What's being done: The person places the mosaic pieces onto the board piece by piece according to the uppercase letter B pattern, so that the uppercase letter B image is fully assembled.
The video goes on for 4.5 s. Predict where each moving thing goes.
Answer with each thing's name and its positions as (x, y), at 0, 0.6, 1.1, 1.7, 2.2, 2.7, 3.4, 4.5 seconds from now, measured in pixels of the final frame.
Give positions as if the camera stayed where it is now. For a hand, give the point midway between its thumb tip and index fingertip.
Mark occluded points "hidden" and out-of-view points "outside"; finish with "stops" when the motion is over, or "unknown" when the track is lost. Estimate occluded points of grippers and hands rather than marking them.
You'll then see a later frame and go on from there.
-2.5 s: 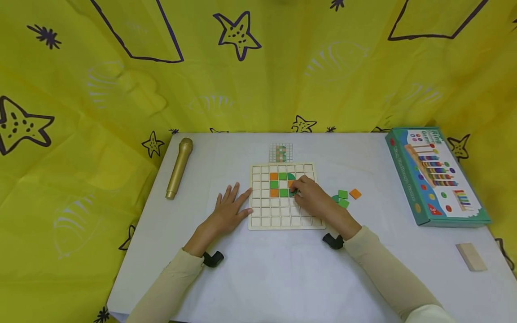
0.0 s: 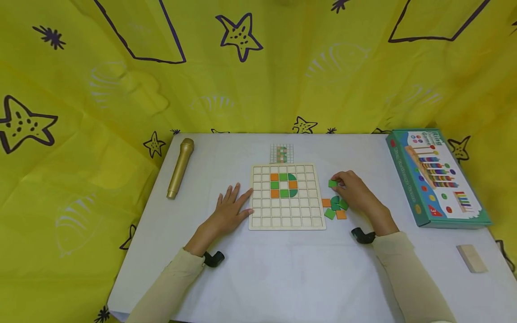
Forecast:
light green square tile: (333, 184) (291, 194) (277, 200) stops
orange square tile: (355, 194) (355, 194) (355, 194) (355, 194) (355, 194) (355, 194) (354, 192) (291, 200)
right hand: (336, 184) (295, 195) (281, 205) (279, 208) (329, 187) (360, 197) (358, 193) (293, 201)

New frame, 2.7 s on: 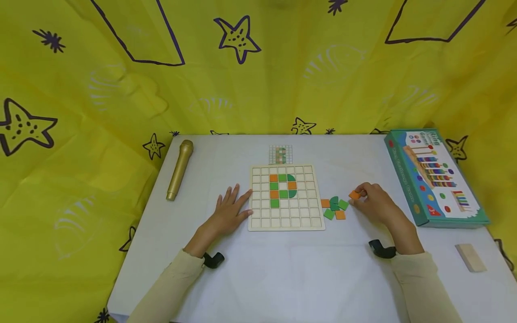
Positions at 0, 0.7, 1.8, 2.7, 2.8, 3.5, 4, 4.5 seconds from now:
orange square tile: (354, 195) (352, 192) (290, 201) (284, 203) stops
dark green quarter-circle tile: (334, 200) (334, 200) (334, 200) (334, 200) (334, 200) (334, 200) (333, 190) (333, 187)
right hand: (359, 197) (357, 193) (292, 202) (290, 208) (295, 206) (339, 196) (337, 190) (335, 188)

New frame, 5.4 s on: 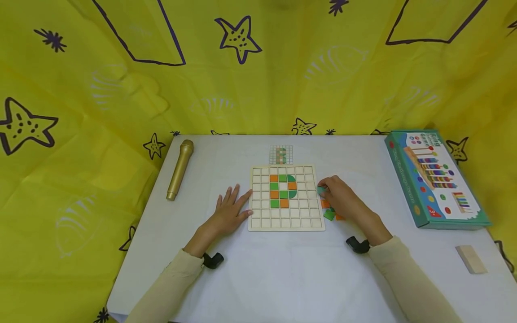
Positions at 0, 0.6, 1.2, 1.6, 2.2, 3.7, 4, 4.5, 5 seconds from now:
dark green quarter-circle tile: (322, 191) (296, 203) stops
orange square tile: (325, 204) (325, 204) (325, 204) (325, 202) (325, 200) (279, 215) (277, 214) stops
right hand: (324, 191) (297, 205) (297, 208) (303, 205) (328, 201) (281, 218) stops

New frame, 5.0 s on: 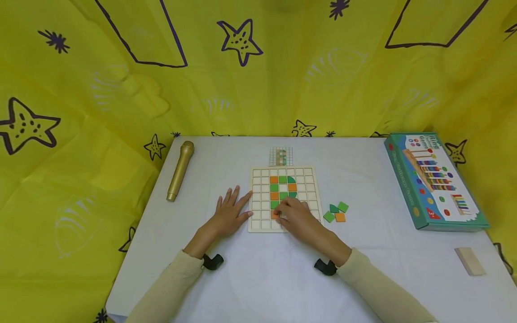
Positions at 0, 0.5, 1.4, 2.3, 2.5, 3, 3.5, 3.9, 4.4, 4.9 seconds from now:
light green square tile: (343, 207) (343, 206) (339, 200) (297, 215) stops
right hand: (280, 218) (338, 205) (342, 201) (300, 218) (299, 219) (298, 217) (299, 219) (321, 212) (331, 217) (333, 217)

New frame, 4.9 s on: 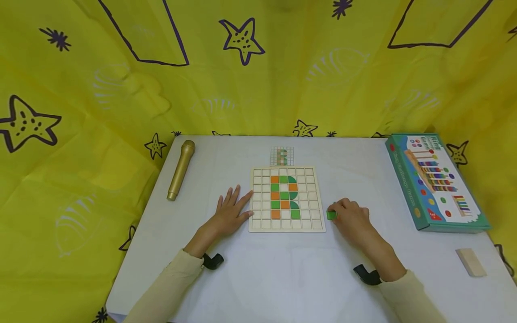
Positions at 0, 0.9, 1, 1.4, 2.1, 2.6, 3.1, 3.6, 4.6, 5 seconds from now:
light green square tile: (331, 215) (327, 214) (318, 214) (294, 221) (277, 222) stops
orange square tile: (341, 218) (341, 218) (341, 218) (341, 218) (341, 218) (341, 218) (341, 218) (341, 217) (328, 216) (296, 224)
right hand: (334, 217) (329, 216) (322, 217) (297, 224) (281, 228) (280, 229) (292, 225) (346, 216) (332, 218) (301, 226)

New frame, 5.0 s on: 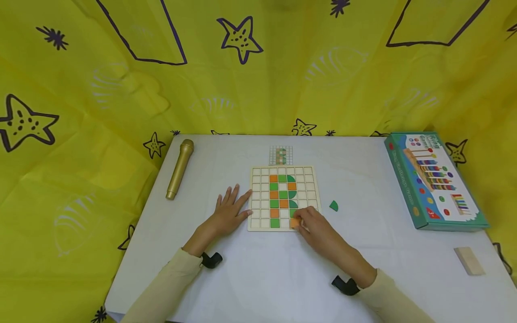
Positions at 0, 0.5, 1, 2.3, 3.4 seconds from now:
orange square tile: (295, 223) (284, 224) stops
dark green quarter-circle tile: (334, 206) (334, 206) (334, 206) (337, 204) (309, 219)
right hand: (300, 225) (289, 228) (292, 226) (338, 206) (314, 221)

